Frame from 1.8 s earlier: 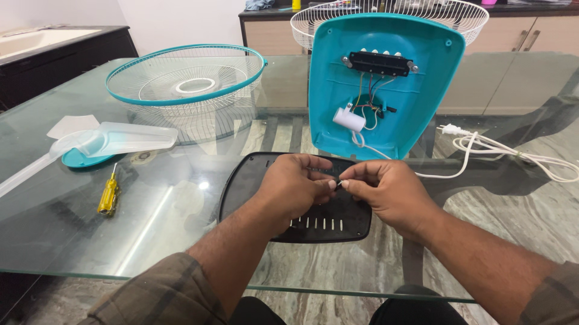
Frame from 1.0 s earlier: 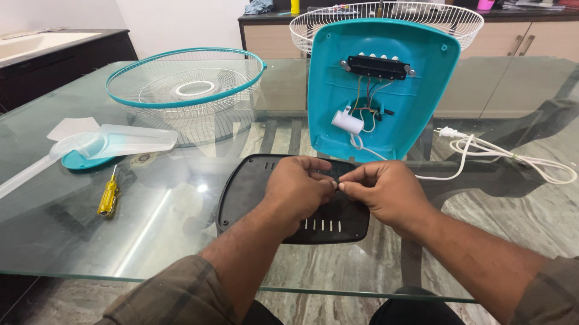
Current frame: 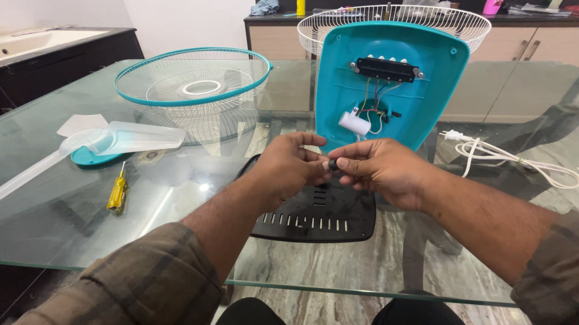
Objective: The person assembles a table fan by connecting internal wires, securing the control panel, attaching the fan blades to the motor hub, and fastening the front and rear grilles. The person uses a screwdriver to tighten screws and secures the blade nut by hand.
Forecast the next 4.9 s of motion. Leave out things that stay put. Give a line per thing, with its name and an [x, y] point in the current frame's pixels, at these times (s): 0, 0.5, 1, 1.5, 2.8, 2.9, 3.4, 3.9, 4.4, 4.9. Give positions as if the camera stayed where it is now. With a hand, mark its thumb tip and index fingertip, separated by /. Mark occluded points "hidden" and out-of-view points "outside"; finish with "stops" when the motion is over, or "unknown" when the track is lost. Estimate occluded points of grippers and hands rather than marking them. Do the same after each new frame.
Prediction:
black rubber foot with screw: [332, 165] [329, 177] [326, 182] [323, 187] stops
black rubber foot with screw: hidden hidden hidden hidden [332, 166] [331, 167] [336, 173] [341, 178] [345, 183] [347, 181]
left hand: [327, 165]/[322, 145] [323, 177]/[332, 152] [345, 180]/[356, 149] [314, 178]/[314, 161] [329, 166]/[327, 171] [329, 167]/[326, 174] [281, 175]/[278, 164] [276, 195]/[283, 176] [277, 189]/[279, 183] [310, 192]/[311, 191]
right hand: [341, 162]/[333, 161] [339, 177]/[336, 177] [350, 196]/[348, 186] [356, 180]/[365, 179] [339, 168]/[332, 160] [337, 169]/[333, 164] [331, 196]/[326, 192] [352, 183]/[350, 176] [349, 186]/[350, 181] [353, 180]/[351, 170]

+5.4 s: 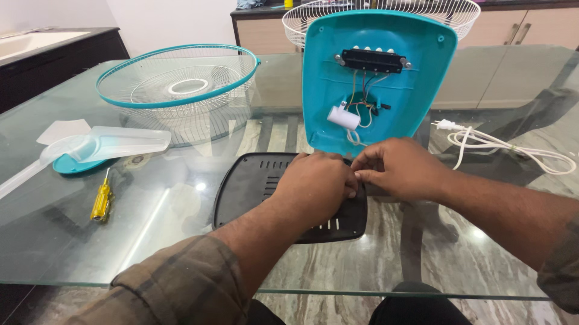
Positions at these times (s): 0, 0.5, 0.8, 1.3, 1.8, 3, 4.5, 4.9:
black vented base plate: [289, 198] [289, 198] [289, 198] [289, 198] [292, 196] [478, 224] [575, 233] outside
black rubber foot with screw: [294, 183] [306, 181] [309, 182] [321, 179] [333, 177] [333, 177] [333, 177] hidden
left hand: [353, 192]/[351, 192] [306, 176]/[305, 171] [309, 179]/[307, 178] [328, 175]/[326, 173] [237, 176]/[221, 174] [390, 193]/[374, 206] [307, 147]/[301, 150] [354, 157]/[346, 154]
right hand: [357, 178]/[355, 172] [352, 168]/[350, 166] [359, 173]/[363, 172] [361, 172]/[365, 171] [363, 179]/[373, 181] [534, 194]/[537, 199] [471, 240]/[462, 193] [539, 242]/[516, 193]

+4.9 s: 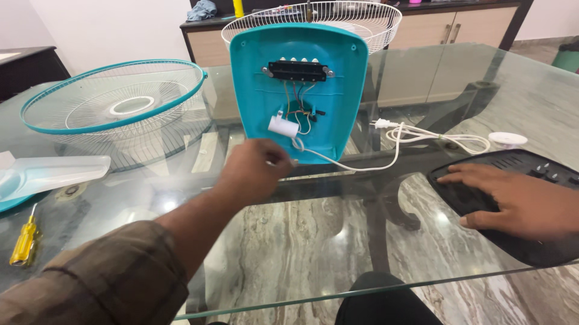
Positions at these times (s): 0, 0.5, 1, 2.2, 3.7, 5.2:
black vented base plate: [520, 203] [529, 184] [543, 163] [470, 173] stops
teal fan body with white rear grille: [299, 93] [299, 93] [299, 93] [299, 93] [356, 86] [367, 90]
white plastic blade nut: [508, 139] [508, 139] [508, 139] [435, 131] [385, 105] [315, 174]
left hand: [292, 163]/[286, 161] [412, 198]/[424, 171] [471, 209]/[462, 168] [237, 130]/[206, 106] [330, 161]/[308, 109] [217, 87]/[217, 71]
right hand: [465, 222]/[443, 180] [462, 217]/[448, 173] [496, 207]/[470, 164] [444, 128]/[444, 136] [402, 101]/[388, 100] [337, 184]/[330, 169]

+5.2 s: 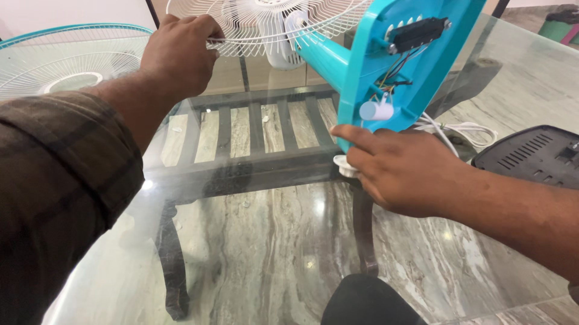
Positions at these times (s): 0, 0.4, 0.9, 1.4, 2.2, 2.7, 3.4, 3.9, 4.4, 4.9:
teal fan body with white rear grille: [407, 61] [430, 59] [453, 53] [462, 49] [458, 40] stops
white plastic blade nut: [346, 165] [395, 138] [418, 104] [397, 120] [381, 98] [362, 83] [438, 118] hidden hidden hidden
left hand: [216, 57]/[215, 36] [257, 45]/[260, 49] [336, 37]/[345, 42] [283, 1]/[262, 7] [162, 53]/[171, 71] [128, 46]/[142, 70] [224, 116]/[249, 117] [215, 105]/[272, 99] [152, 81]/[214, 79] [155, 91]/[213, 81]
right hand: [365, 175]/[356, 156] [400, 148]/[401, 135] [421, 110]/[428, 102] [404, 123]/[404, 122] [400, 66]/[370, 90] [384, 23]/[350, 76] [419, 105]/[419, 106] [491, 112]/[466, 109] [487, 114]/[481, 103] [458, 90]/[468, 95]

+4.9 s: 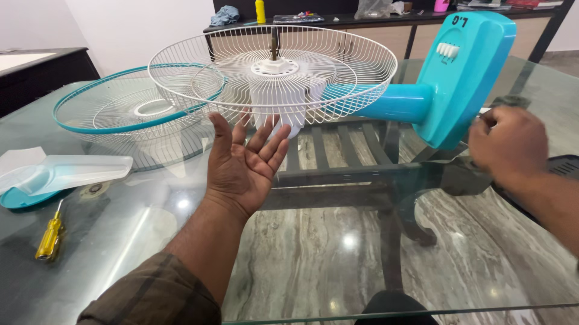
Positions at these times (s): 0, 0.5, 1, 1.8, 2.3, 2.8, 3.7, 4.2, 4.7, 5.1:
teal fan body with white rear grille: [448, 92] [448, 92] [443, 91] [444, 85] [453, 80] [451, 79] [341, 100] stops
white plastic blade nut: hidden [392, 155] [379, 138] [393, 140] [391, 167] [398, 172] hidden hidden hidden hidden
yellow screwdriver: [51, 237] [51, 237] [51, 237] [51, 237] [51, 237] [51, 237] [51, 237] [50, 226] [143, 245] [162, 229]
left hand: [210, 116]/[251, 110] [150, 112]/[199, 113] [192, 91]/[200, 105] [233, 128]/[237, 124] [241, 175]/[233, 168] [226, 177]/[196, 164] [158, 197]/[149, 191] [88, 239]/[67, 227] [145, 255]/[154, 243] [56, 200]/[56, 200]
right hand: [472, 126]/[483, 131] [396, 111]/[372, 128] [386, 80]/[359, 108] [392, 106]/[374, 113] [380, 148]/[371, 155] [381, 138]/[385, 149] [270, 204]/[276, 196] [189, 234]/[190, 227] [175, 246]/[164, 215] [183, 235]/[191, 230]

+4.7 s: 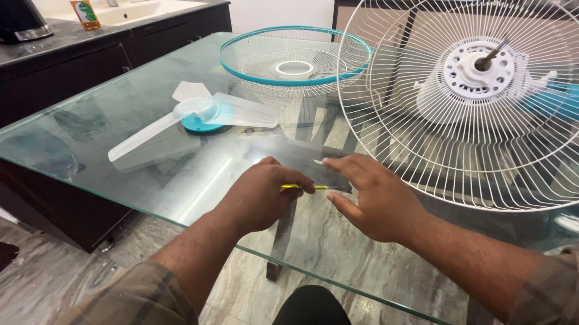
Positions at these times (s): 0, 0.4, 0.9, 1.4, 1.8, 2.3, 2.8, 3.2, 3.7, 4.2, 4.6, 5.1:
white plastic blade nut: hidden hidden hidden hidden [385, 188] [440, 175] [467, 167] [467, 158] [513, 137] hidden hidden hidden
yellow screwdriver: [295, 187] [306, 178] stops
translucent three-blade fan propeller: [197, 108] [197, 108] [190, 106] [178, 80] [173, 28] [261, 51] [359, 101] [366, 100] [353, 84] [441, 47] [494, 30] [499, 32]
left hand: [300, 197]/[309, 188] [236, 127]/[229, 127] [139, 111]/[155, 123] [125, 98]/[151, 109] [141, 72]/[137, 74] [228, 45]/[211, 25] [327, 143]/[334, 127] [344, 154]/[344, 135] outside [377, 47]/[363, 40] [357, 77]/[349, 78] [371, 84]/[360, 79]
right hand: [332, 197]/[327, 167] [336, 190]/[341, 188] [332, 186]/[340, 185] [331, 190]/[336, 174] [359, 186]/[359, 172] [421, 144]/[411, 150] [471, 117]/[434, 139] [463, 121]/[451, 131] [475, 132]/[463, 121] [536, 129]/[525, 134] outside outside

